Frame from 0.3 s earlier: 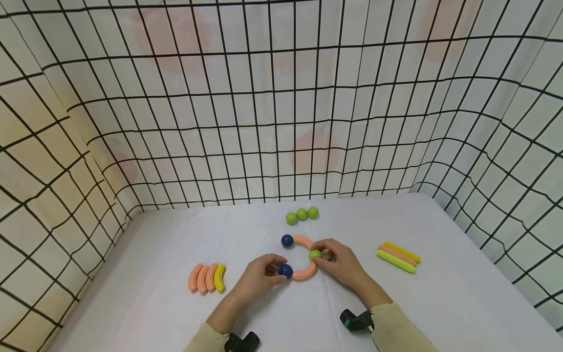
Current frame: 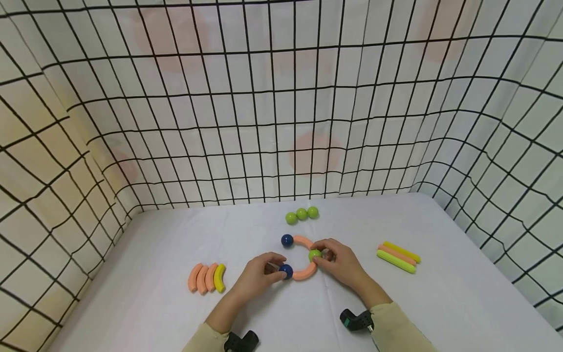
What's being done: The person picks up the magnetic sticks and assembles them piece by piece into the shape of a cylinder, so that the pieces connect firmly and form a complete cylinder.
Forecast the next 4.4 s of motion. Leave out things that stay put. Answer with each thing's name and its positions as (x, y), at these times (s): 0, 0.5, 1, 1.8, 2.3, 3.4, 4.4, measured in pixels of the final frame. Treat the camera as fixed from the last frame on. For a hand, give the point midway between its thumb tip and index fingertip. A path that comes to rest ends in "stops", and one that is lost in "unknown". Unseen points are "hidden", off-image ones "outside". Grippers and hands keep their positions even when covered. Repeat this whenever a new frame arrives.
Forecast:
curved pink magnetic stick: (193, 277) (193, 277) (193, 277) (193, 277) (193, 277) (193, 275) (196, 254)
left hand: (290, 267) (273, 257) (242, 250) (209, 254) (205, 266) (205, 266) (205, 244)

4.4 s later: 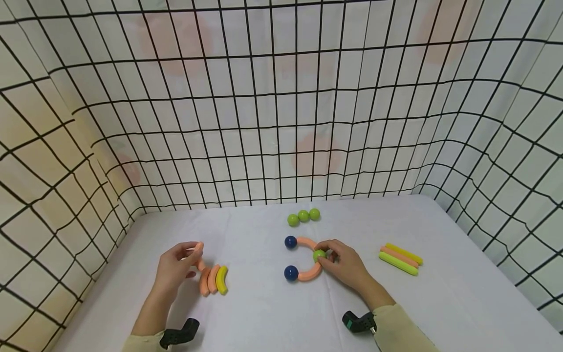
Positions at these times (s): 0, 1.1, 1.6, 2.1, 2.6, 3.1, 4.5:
curved pink magnetic stick: (198, 255) (244, 252) (263, 253) (272, 254) (277, 255) (279, 255) (281, 256)
left hand: (207, 245) (250, 244) (269, 245) (278, 248) (283, 249) stops

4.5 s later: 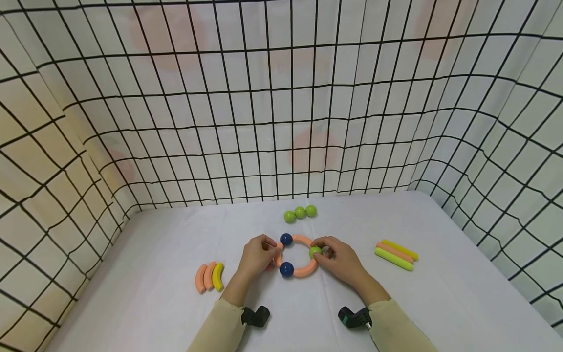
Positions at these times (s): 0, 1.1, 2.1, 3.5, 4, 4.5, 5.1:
dark blue magnetic ball: (287, 269) (284, 267) (280, 260) stops
curved pink magnetic stick: (278, 253) (279, 249) (281, 242) stops
straight yellow magnetic stick: (400, 249) (400, 249) (400, 249) (400, 249) (393, 249) (398, 246) (400, 238)
right hand: (316, 250) (315, 251) (314, 256) (384, 227) (394, 241) (398, 243) (400, 232)

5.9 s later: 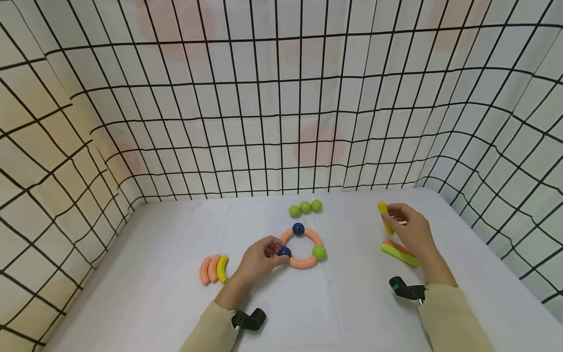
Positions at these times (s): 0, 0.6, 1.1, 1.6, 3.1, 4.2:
straight yellow magnetic stick: (386, 218) (343, 215) (320, 215) (303, 214) stops
right hand: (387, 211) (345, 210) (323, 211) (306, 209) (308, 210) (379, 212)

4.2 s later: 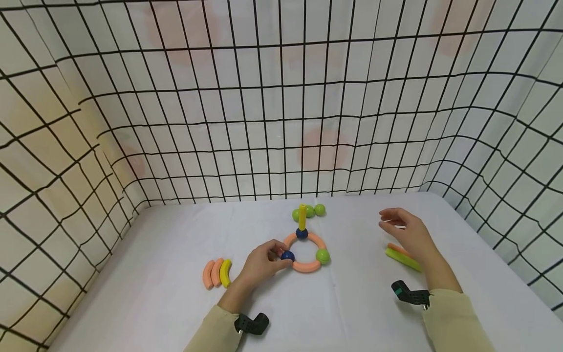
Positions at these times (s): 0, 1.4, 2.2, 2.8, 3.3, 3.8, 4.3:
straight pink magnetic stick: (400, 250) (403, 249) (406, 238) (386, 230) (369, 230) (344, 233) (317, 236)
right hand: (382, 217) (393, 240) (399, 225) (386, 215) (368, 216) (342, 219) (316, 224)

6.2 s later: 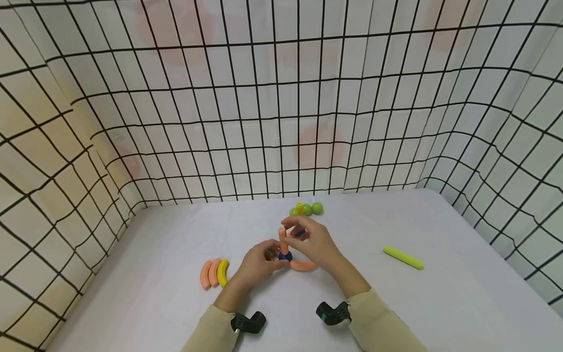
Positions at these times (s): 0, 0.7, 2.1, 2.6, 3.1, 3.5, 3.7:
right hand: (287, 230) (317, 230) (387, 229) (387, 242) (386, 249) (385, 244) (384, 238)

